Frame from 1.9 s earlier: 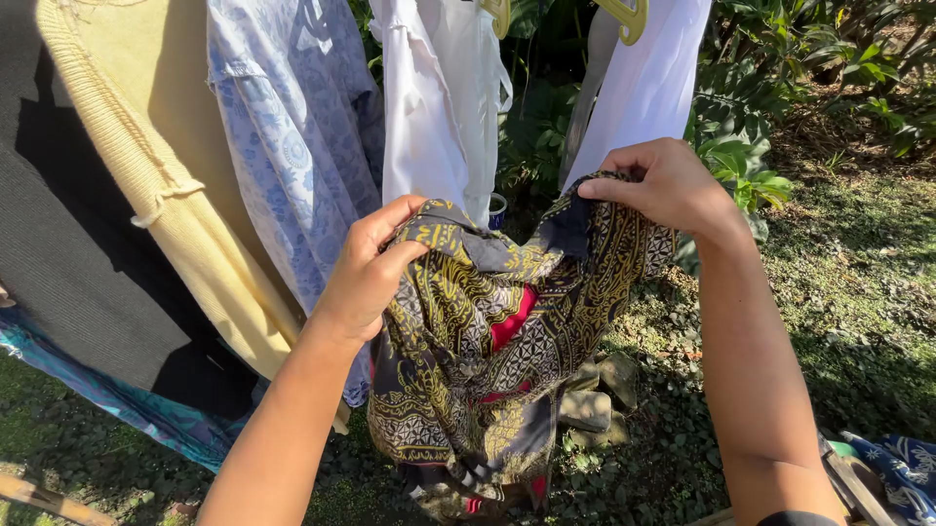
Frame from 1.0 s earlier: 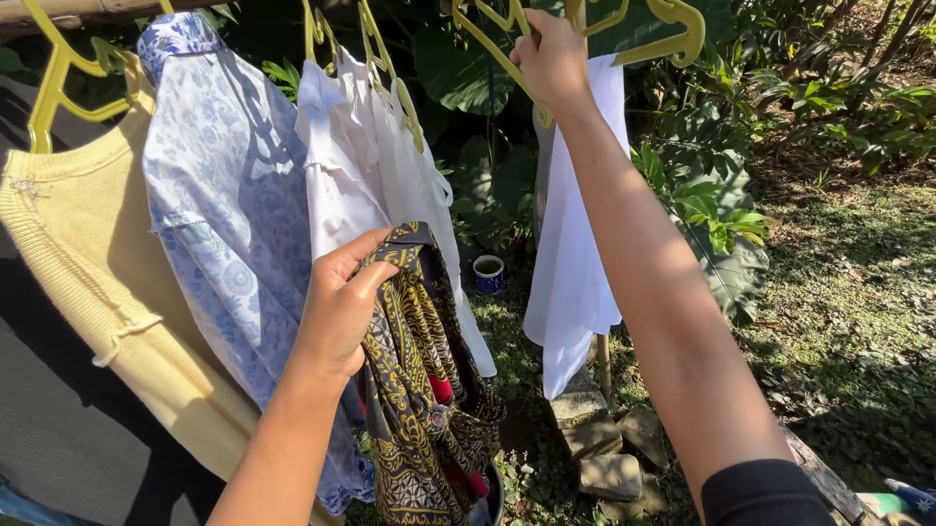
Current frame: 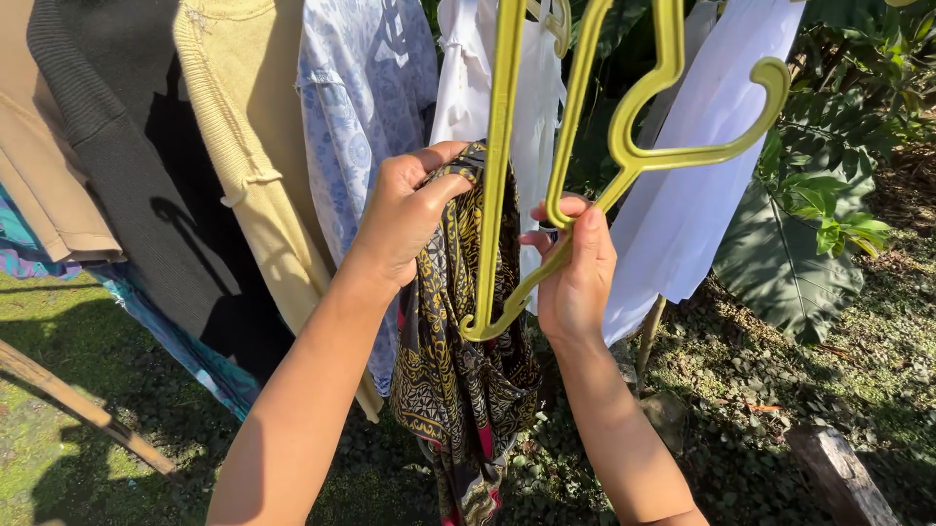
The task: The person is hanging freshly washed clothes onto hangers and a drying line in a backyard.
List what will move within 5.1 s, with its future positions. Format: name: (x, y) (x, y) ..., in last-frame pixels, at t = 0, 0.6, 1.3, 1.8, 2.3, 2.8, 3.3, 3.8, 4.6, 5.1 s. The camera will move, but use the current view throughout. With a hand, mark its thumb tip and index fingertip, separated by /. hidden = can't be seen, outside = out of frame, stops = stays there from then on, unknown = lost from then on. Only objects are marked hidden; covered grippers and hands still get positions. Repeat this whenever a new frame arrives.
black and gold batik dress: (461, 336) (436, 366) (429, 346) (384, 360) (330, 379) (262, 386) (253, 377) (311, 374) (421, 365) (459, 351)
olive green plastic hanger: (585, 124) (438, 68) (460, 73) (473, 187) (422, 192) (336, 211) (300, 221) (391, 187) (455, 200) (505, 121)
left hand: (464, 179)/(483, 155) (391, 278)/(376, 241) (368, 263)/(385, 249) (276, 144)/(320, 146) (175, 86)/(254, 57) outside/(17, 89) outside outside (156, 140)/(145, 105) (200, 203)/(167, 181)
right hand: (596, 214)/(560, 208) (520, 120)/(496, 140) (534, 103)/(512, 124) (497, 295)/(485, 290) (468, 284)/(442, 264) (383, 319)/(384, 331) (377, 304)/(390, 314) (460, 220)/(484, 197) (477, 176)/(474, 167) (558, 34)/(552, 67)

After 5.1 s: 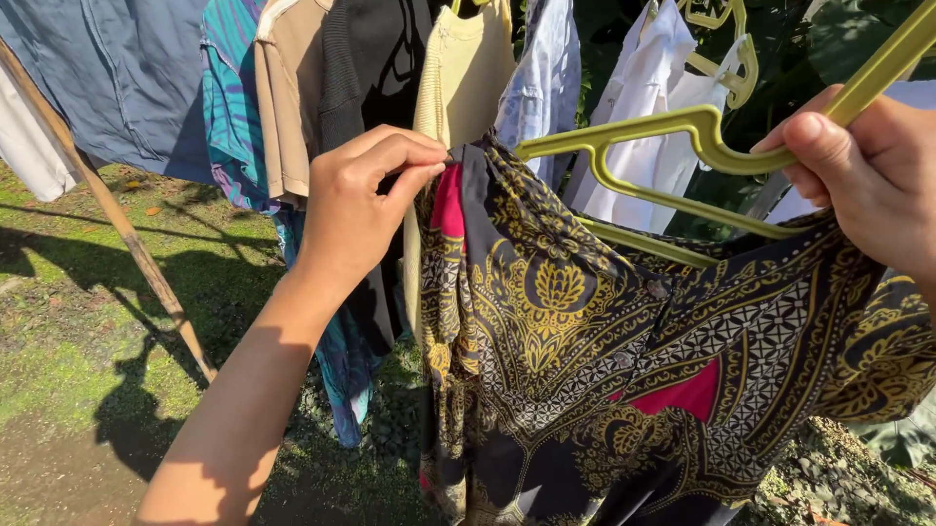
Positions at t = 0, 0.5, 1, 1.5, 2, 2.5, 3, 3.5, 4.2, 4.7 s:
black and gold batik dress: (614, 365) (597, 384) (569, 389) (501, 388) (537, 400) (541, 386) (534, 419) (613, 409) (785, 465) (809, 429)
olive green plastic hanger: (717, 183) (722, 197) (735, 208) (653, 214) (660, 213) (630, 211) (649, 239) (865, 258) outside outside
left hand: (448, 181)/(437, 158) (435, 197)/(420, 194) (391, 141)/(382, 132) (415, 146)/(402, 147) (521, 156)/(507, 168) (562, 202)/(553, 172) (572, 217)/(567, 182) (557, 193)/(561, 178) (705, 259)/(694, 243) (729, 172)/(722, 177)
right hand: (793, 125)/(765, 150) (780, 141)/(761, 166) (807, 159)/(780, 188) (739, 258)/(700, 252) (751, 232)/(742, 221) (722, 227)/(712, 207) (712, 260)/(713, 247) outside/(919, 259) outside outside

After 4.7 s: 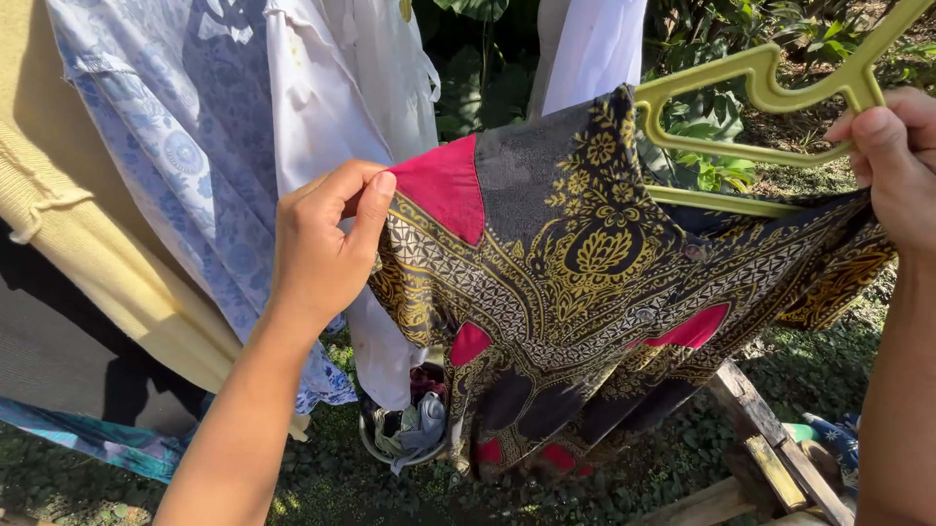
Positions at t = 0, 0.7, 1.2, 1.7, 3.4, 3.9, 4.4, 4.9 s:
black and gold batik dress: (592, 300) (521, 316) (511, 258) (501, 202) (474, 354) stops
olive green plastic hanger: (812, 124) (611, 99) (531, 17) outside hidden hidden hidden hidden
left hand: (384, 174)/(384, 178) (452, 120)/(441, 105) (460, 73)/(419, 38) (497, 81)/(448, 30) (462, 298)/(403, 228) outside outside outside
right hand: (861, 113)/(836, 138) (672, 80)/(666, 96) unknown

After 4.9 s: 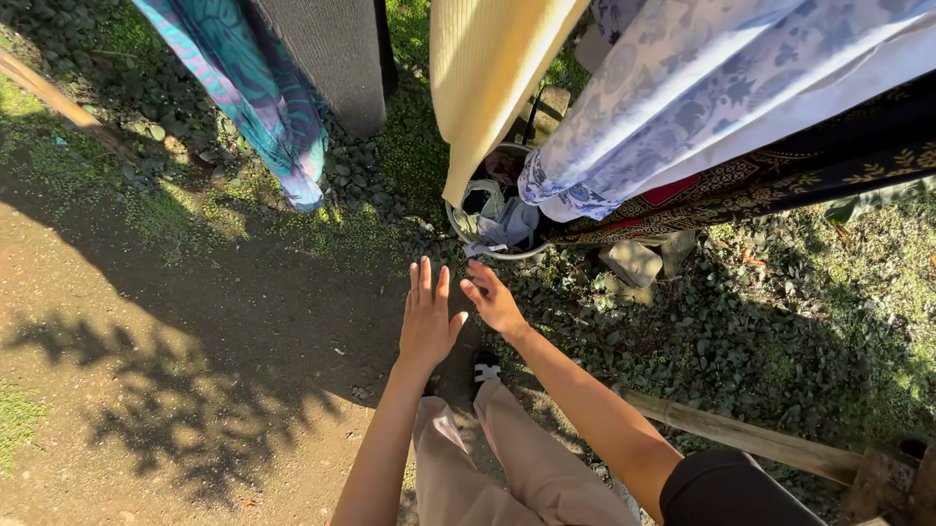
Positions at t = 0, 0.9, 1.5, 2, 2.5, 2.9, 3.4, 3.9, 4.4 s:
round metal laundry basin: (500, 205) (501, 211) (479, 254) (442, 271) (533, 188) (871, 244) outside outside outside
plain black garment: hidden hidden (441, 236) (359, 289) (441, 187) (909, 177) outside outside outside
left hand: (463, 316)/(444, 268) (468, 304)/(454, 271) (488, 297)/(479, 260) (474, 288)/(459, 242) (638, 277)/(662, 197) outside outside outside outside
right hand: (463, 285)/(470, 263) (513, 252)/(505, 260) (516, 301)/(514, 304) (530, 332)/(525, 333) (650, 334)/(646, 335) (897, 452)/(890, 450) outside outside outside

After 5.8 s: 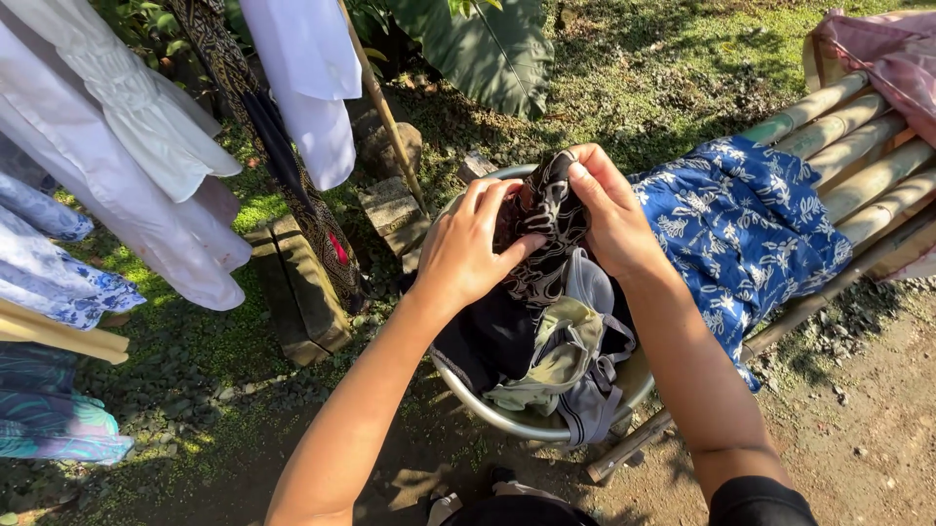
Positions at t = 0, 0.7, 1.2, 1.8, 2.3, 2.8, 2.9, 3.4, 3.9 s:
black, white and red patterned garment: (548, 226) (562, 224) (586, 228) (548, 383) stops
plain black garment: (486, 339) (486, 339) (486, 339) (498, 221) (518, 172) (415, 188) (398, 184) (325, 166) (411, 181)
left hand: (534, 245)/(513, 184) (538, 196)/(529, 152) (447, 308)/(439, 267) (485, 203)/(460, 165) (469, 231)/(441, 182) (410, 178)/(384, 139) (402, 176)/(381, 138) (344, 169)/(366, 141) (407, 179)/(415, 174)
right hand: (573, 169)/(562, 170) (561, 186)/(563, 148) (611, 104)/(606, 102) (490, 225)/(486, 185) (518, 184)/(512, 148) (557, 291)/(513, 230) (579, 261)/(540, 205) (554, 352)/(504, 294) (478, 283)/(479, 220)

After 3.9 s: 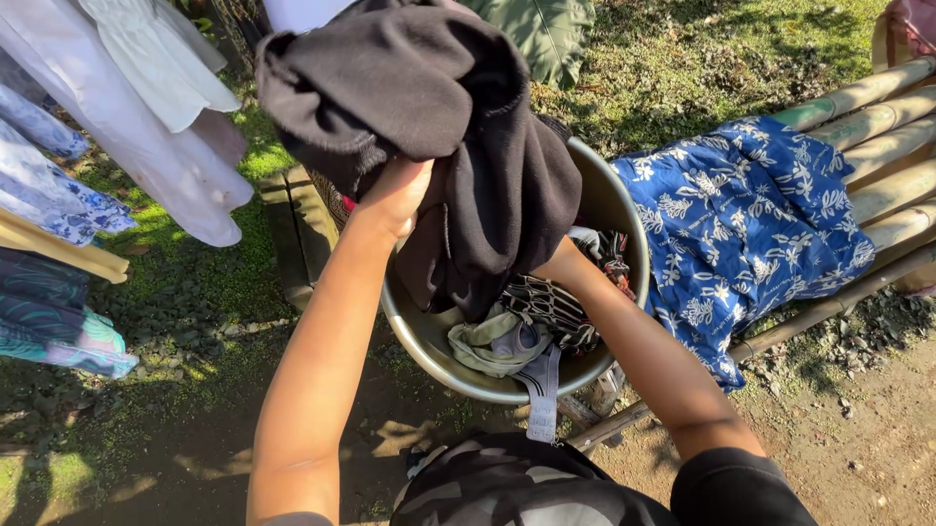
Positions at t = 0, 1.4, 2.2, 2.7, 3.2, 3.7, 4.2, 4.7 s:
plain black garment: (439, 139) (333, 129) (170, 245) outside outside outside outside outside
left hand: (436, 138)/(444, 135) (279, 85)/(308, 49) (167, 206)/(163, 161) outside outside outside outside outside
right hand: (495, 254)/(503, 190) (531, 170)/(516, 151) (481, 144)/(454, 119) (284, 215)/(240, 202) outside outside outside outside

